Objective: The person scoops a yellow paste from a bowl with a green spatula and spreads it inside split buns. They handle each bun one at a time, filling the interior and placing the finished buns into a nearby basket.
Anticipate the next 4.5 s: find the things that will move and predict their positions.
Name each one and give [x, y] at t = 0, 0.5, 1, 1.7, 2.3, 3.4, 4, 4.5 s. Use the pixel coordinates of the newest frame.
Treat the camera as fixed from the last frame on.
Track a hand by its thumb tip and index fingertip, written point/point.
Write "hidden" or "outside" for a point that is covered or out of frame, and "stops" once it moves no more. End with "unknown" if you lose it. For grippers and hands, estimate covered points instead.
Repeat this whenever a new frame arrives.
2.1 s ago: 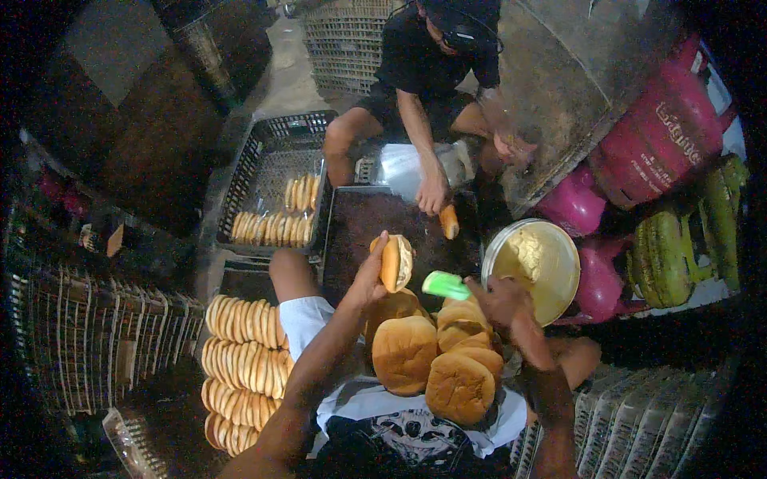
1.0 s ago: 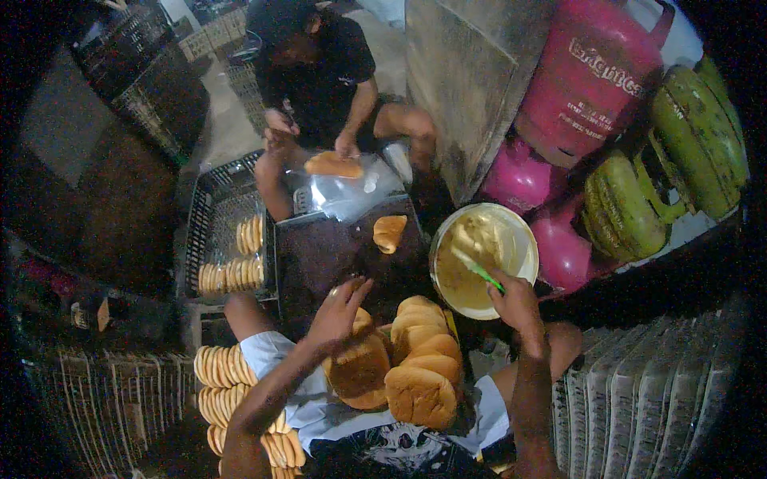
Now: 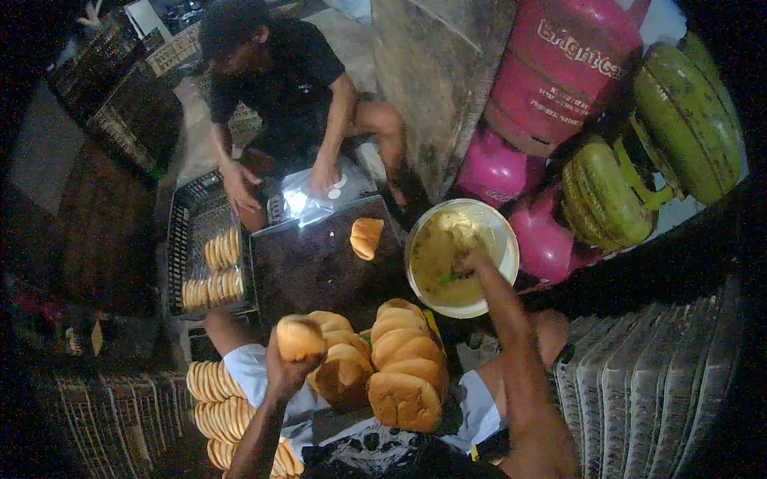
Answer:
green spatula: [448, 278] [387, 286] [390, 285] [426, 267] [465, 242] [408, 289] [395, 280] [418, 273]
golden split bun: [300, 339] [347, 311] [319, 293] [328, 259] [337, 239] stops
golden split bun: [343, 378] [343, 378] [343, 378] [343, 378] [343, 359] [338, 310] [302, 293] [335, 278]
left hand: [323, 352]/[299, 322] [310, 282]/[354, 283] [309, 277]/[321, 272] [339, 260]/[336, 259] [352, 385]/[350, 356] [305, 279]/[350, 284] [295, 277]/[309, 270] [338, 288]/[339, 282]
right hand: [461, 270]/[459, 267] [415, 296]/[403, 280] [425, 299]/[416, 276] [458, 283]/[455, 266] [481, 263]/[484, 250] [440, 300]/[433, 287] [430, 294]/[422, 271] [454, 286]/[449, 267]

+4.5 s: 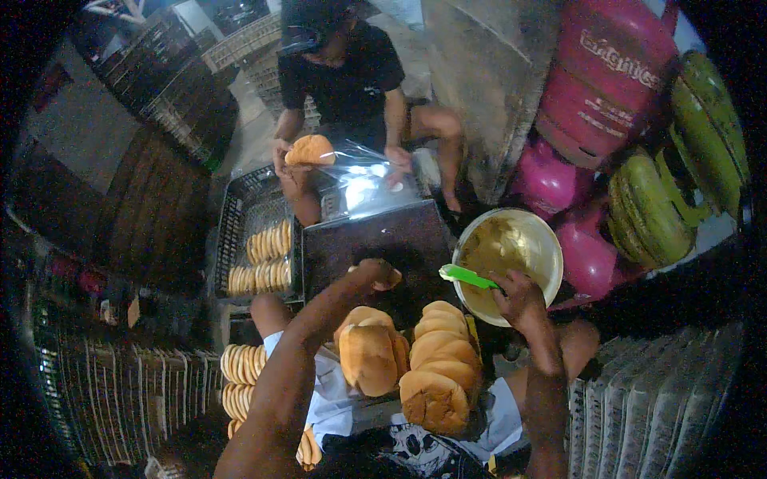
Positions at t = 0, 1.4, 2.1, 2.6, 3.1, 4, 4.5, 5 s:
green spatula: [465, 277] [495, 287] [395, 319] [412, 320] [456, 276] [484, 274] [509, 296] [473, 292]
golden split bun: [383, 277] [248, 201] stops
golden split bun: [368, 357] [349, 306] [357, 309] [366, 288] [372, 280] [373, 250] stops
left hand: [385, 287]/[386, 282] [368, 318]/[353, 292] [357, 279]/[380, 290] [366, 275]/[383, 284] [393, 279]/[385, 266] [401, 316]/[394, 289] [339, 371]/[332, 353] [437, 414]/[447, 362]
right hand: [498, 292]/[495, 273] [501, 274]/[501, 273] [432, 321]/[410, 305] [440, 330]/[435, 308] [492, 295]/[487, 277] [502, 292]/[505, 280] [510, 318]/[514, 310] [472, 317]/[465, 316]

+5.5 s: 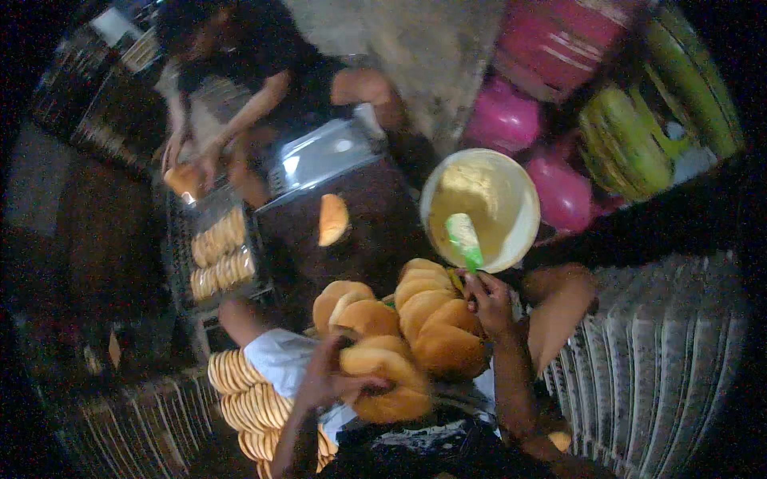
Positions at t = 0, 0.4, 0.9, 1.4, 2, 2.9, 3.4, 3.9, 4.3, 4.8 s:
green spatula: [467, 245] [468, 205] [463, 237] [404, 259] [381, 296] [450, 224] [449, 225] [455, 230] [461, 223] [495, 211]
golden split bun: [386, 383] [357, 323] [360, 318] [358, 293] [330, 296] [358, 244] [359, 211] [365, 205] stops
left hand: [383, 380]/[359, 343] [377, 350]/[344, 304] [365, 351]/[333, 300] [314, 263]/[362, 255] [331, 285]/[350, 279] [376, 246]/[364, 236] [356, 206]/[353, 207] [347, 251]/[333, 231] [322, 344]/[294, 326] [382, 352]/[342, 295]
right hand: [468, 273]/[460, 273] [484, 223]/[483, 214] [471, 238]/[471, 239] [437, 265]/[425, 249] [421, 299]/[403, 279] [483, 236]/[480, 221] [481, 236]/[477, 221] [483, 242]/[480, 225] [481, 239]/[483, 229] [512, 225]/[515, 220]

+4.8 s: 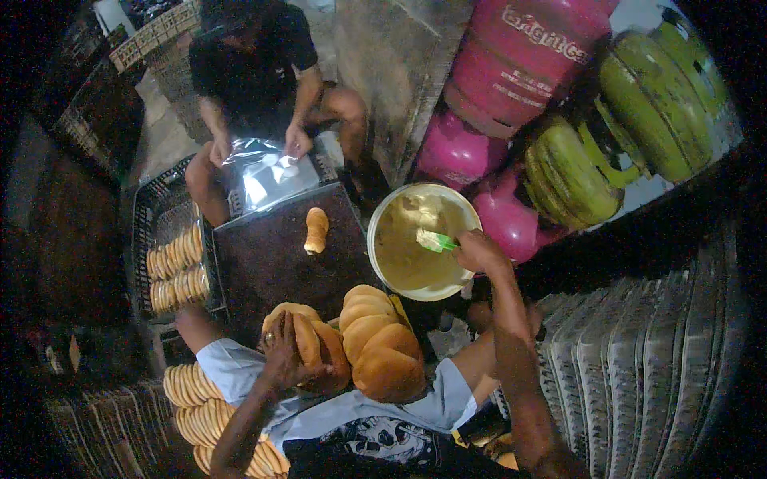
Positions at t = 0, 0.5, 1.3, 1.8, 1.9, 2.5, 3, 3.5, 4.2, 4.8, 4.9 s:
green spatula: [440, 242] [413, 254] [356, 280] [318, 299] [322, 288] [387, 260] [399, 270] [410, 271] [433, 221] [414, 262] [417, 252]
golden split bun: [300, 341] [282, 354] [305, 315] [282, 301] [285, 287] [268, 265] [286, 268] [317, 224] [279, 168] stops
golden split bun: hidden [319, 359] [319, 359] [319, 359] [319, 359] [319, 359] [319, 359] [319, 359] [319, 359] [317, 348] [315, 335]
left hand: [326, 373]/[289, 316] [311, 360]/[275, 332] [275, 276]/[321, 279] [270, 268]/[294, 271] [280, 269]/[303, 269] [264, 256]/[271, 249] [308, 266]/[304, 260] [315, 245]/[303, 217] [302, 346]/[284, 321] [321, 352]/[308, 314] [317, 341]/[310, 308]
right hand: [455, 255]/[460, 250] [410, 253]/[411, 250] [382, 282]/[375, 267] [354, 295]/[328, 278] [361, 294]/[338, 275] [420, 278]/[406, 257] [433, 286]/[428, 266] [439, 288]/[439, 273] [445, 233]/[443, 225] [421, 263]/[421, 259] [432, 258]/[430, 253]

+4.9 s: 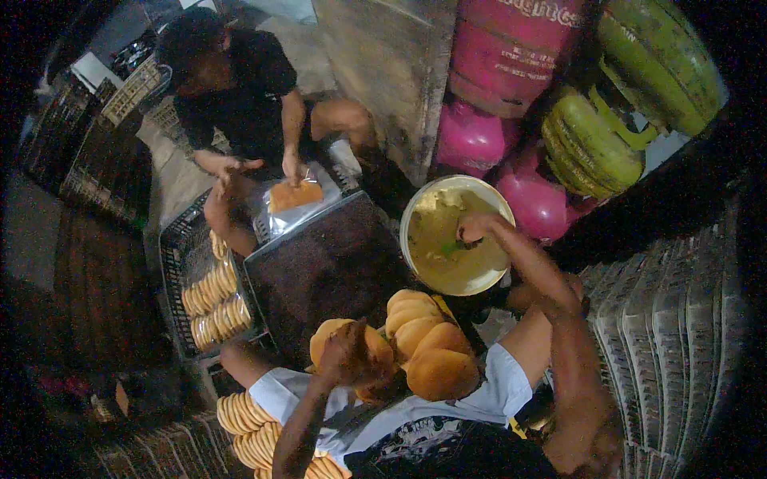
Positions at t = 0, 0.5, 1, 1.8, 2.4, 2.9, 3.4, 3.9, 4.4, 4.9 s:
green spatula: [451, 247] [347, 309] [401, 264] [426, 254] [441, 256] [452, 226] [444, 240] [435, 258] [336, 322] [353, 326]
golden split bun: [363, 350] [317, 350] [283, 330] [330, 244] [243, 174] stops
golden split bun: hidden hidden hidden [437, 371] [442, 362] [373, 365] [370, 365] [316, 312] [322, 335] [310, 321]
left hand: [365, 353]/[354, 321] [295, 311]/[334, 303] [286, 300]/[303, 289] [333, 255]/[325, 248] [442, 384]/[431, 364] [386, 382]/[343, 351] [394, 395]/[343, 354] [334, 325]/[332, 315] [289, 319]/[321, 304] [313, 312]/[326, 303]
right hand: [466, 250]/[464, 245] [384, 311]/[369, 293] [440, 279]/[425, 258] [455, 264]/[451, 247] [464, 269]/[463, 256] [468, 234]/[468, 230] [435, 262]/[434, 259] [465, 260]/[457, 254] [376, 314]/[354, 305] [394, 315]/[368, 310]

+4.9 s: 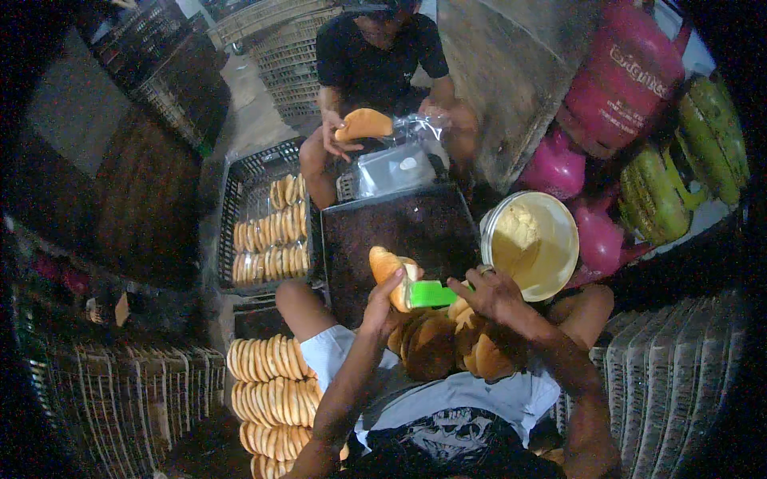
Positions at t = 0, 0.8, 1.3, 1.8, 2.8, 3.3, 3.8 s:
green spatula: [430, 293] [495, 260] [496, 261] [523, 256] [484, 285] [465, 295] [430, 321]
golden split bun: [392, 277] [390, 261] [393, 234] [405, 227] stops
golden split bun: [429, 346] [429, 346] [429, 346] [427, 340] [409, 331] [397, 303] [400, 307]
left hand: [396, 271]/[407, 267] [400, 266]/[398, 249] [398, 235]/[386, 228] [432, 355]/[439, 330] [408, 336]/[413, 313] [366, 280]/[400, 275] [377, 275]/[406, 280]
right hand: [471, 293]/[450, 282] [524, 281]/[520, 264] [524, 275]/[519, 260] [531, 280]/[525, 273] [502, 304]/[497, 309] [481, 313]/[483, 306] [469, 322]/[451, 304]

